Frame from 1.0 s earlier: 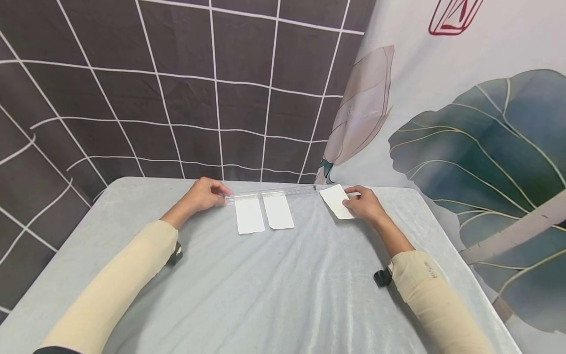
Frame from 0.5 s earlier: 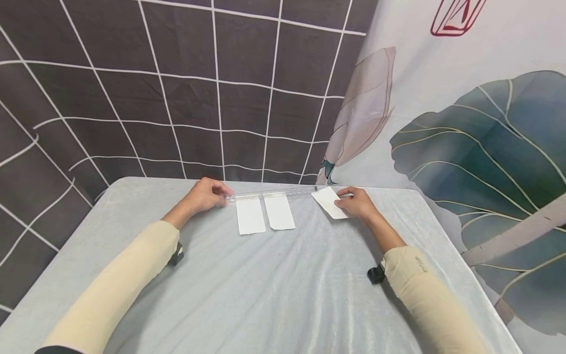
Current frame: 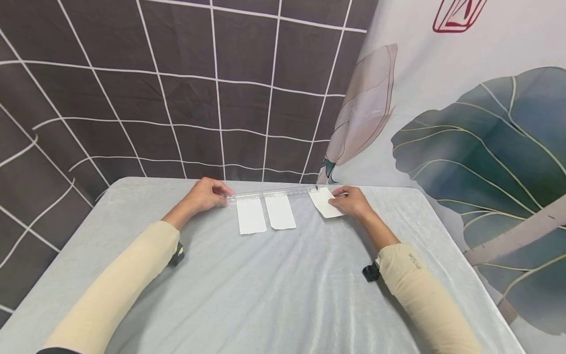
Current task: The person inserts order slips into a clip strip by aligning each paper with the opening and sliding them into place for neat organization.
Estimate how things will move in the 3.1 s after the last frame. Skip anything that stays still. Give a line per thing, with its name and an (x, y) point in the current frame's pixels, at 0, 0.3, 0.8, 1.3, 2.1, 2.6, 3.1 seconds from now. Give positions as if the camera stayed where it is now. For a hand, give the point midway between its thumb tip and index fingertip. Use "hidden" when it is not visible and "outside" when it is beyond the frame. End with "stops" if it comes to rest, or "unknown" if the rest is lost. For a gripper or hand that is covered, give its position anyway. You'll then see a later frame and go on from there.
white paper slip: (325, 203) (324, 204) (317, 206) (310, 207) stops
right hand: (336, 198) (332, 199) (326, 199) (318, 200) (324, 188) (320, 190) (327, 192)

